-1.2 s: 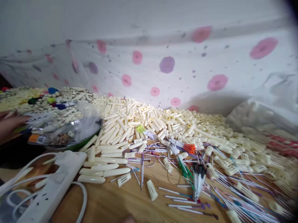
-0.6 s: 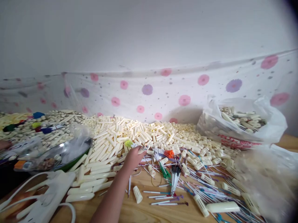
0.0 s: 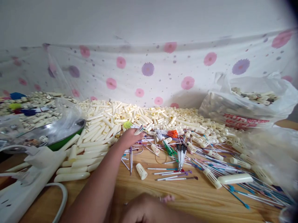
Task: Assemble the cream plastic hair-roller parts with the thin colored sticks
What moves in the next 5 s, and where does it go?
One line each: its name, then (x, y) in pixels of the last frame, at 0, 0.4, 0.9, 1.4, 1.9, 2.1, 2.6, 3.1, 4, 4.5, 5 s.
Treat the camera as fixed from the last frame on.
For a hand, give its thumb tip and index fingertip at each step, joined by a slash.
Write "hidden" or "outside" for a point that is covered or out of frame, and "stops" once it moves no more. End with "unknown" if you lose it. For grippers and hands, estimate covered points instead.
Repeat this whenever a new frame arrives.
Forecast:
cream slotted tube barrel: (139, 131) (140, 129) (144, 142) (144, 146) (136, 126) (141, 133) (114, 122) (137, 136) (141, 139) (141, 136) (144, 139)
bundle of pink-tipped sticks: (161, 199) (151, 180) stops
left hand: (144, 133)/(141, 135) (146, 129)/(142, 133) (154, 137)/(152, 136) (155, 141)/(156, 129) (137, 125)/(138, 121) (137, 134)/(142, 130) (123, 117)/(124, 118) (140, 139)/(139, 138) (141, 143)/(144, 137) (140, 139)/(139, 137) (143, 141)/(143, 140)
right hand: outside (153, 155)/(153, 155) (157, 149)/(155, 151) (159, 150)/(155, 148) (166, 139)/(163, 133) (164, 146)/(158, 134) (157, 151)/(152, 147) stops

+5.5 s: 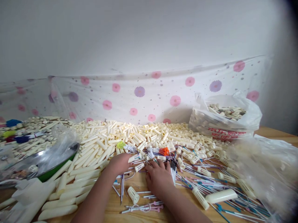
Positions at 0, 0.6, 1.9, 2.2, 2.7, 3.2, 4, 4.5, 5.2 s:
cream slotted tube barrel: (134, 159) (134, 157) (140, 152) (134, 151) (132, 157) (143, 151) (133, 147) (143, 153) (136, 150)
thin white stick with red tip: hidden hidden (138, 179) (137, 193) (142, 194) (144, 198) (158, 174) (162, 171) (158, 173)
left hand: (132, 164)/(135, 159) (138, 164)/(136, 165) (144, 152)/(144, 155) (140, 148)/(142, 150) (139, 150)/(139, 147) (149, 154)/(146, 160) (142, 149)/(139, 154) (154, 156)/(150, 157) (146, 152)/(144, 154)
right hand: (148, 174)/(144, 169) (150, 165)/(147, 163) (146, 168)/(143, 171) (145, 180)/(141, 180) (145, 186)/(141, 186) (142, 184)/(141, 181) (152, 159)/(151, 166) (154, 157)/(152, 163) (150, 163)/(150, 165)

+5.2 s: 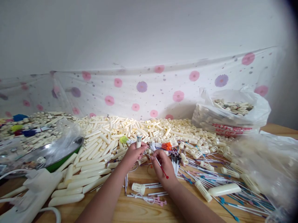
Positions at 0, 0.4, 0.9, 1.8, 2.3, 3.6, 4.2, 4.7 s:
cream slotted tube barrel: (139, 144) (140, 146) (143, 150) (143, 150) (143, 150) (140, 147) (134, 144) (143, 144)
thin white stick with red tip: (161, 166) (161, 157) (169, 152) (165, 153) (163, 152) (150, 150) (142, 152) (148, 151)
left hand: (148, 146)/(147, 148) (147, 151)/(148, 151) (152, 153)/(152, 154) (152, 154)/(152, 151) (153, 153)/(150, 153) (149, 147)/(147, 144) (141, 140)/(139, 135) (154, 147)/(150, 142)
right hand: (153, 157)/(153, 158) (154, 154)/(148, 154) (163, 150)/(157, 152) (163, 150)/(156, 154) (164, 149)/(157, 153) (156, 151)/(156, 144) (148, 160)/(148, 149) (149, 161)/(148, 155)

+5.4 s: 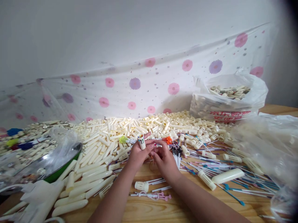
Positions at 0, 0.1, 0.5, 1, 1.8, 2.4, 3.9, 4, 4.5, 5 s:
cream slotted tube barrel: (142, 144) (141, 144) (144, 147) (139, 147) (134, 148) (139, 148) (142, 149) stops
thin white stick with red tip: (156, 146) (155, 147) (153, 152) (145, 163) (144, 161) (146, 158) hidden hidden hidden hidden
left hand: (155, 144)/(155, 137) (151, 144)/(152, 137) (147, 148)/(149, 143) (145, 145)/(143, 148) (139, 143)/(139, 143) (142, 145)/(144, 143) (143, 148)/(146, 145) stops
right hand: (153, 153)/(154, 144) (154, 153)/(153, 142) (154, 153)/(153, 151) (148, 163)/(146, 166) (146, 164)/(143, 163) (150, 161)/(146, 160) (149, 164)/(144, 160) (148, 164)/(143, 159) (149, 161)/(147, 161) (146, 167)/(144, 166)

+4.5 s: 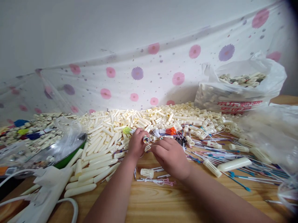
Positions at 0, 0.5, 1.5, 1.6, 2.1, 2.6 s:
cream slotted tube barrel: (146, 139) (146, 140) (152, 142) stops
left hand: (149, 138)/(150, 136) (147, 138)/(150, 136) (153, 143)/(156, 141) (153, 143)/(156, 141) (153, 144)/(156, 141) (154, 141)/(156, 139)
right hand: (153, 149)/(151, 150) (151, 155)/(148, 154) (153, 147)/(151, 147) stops

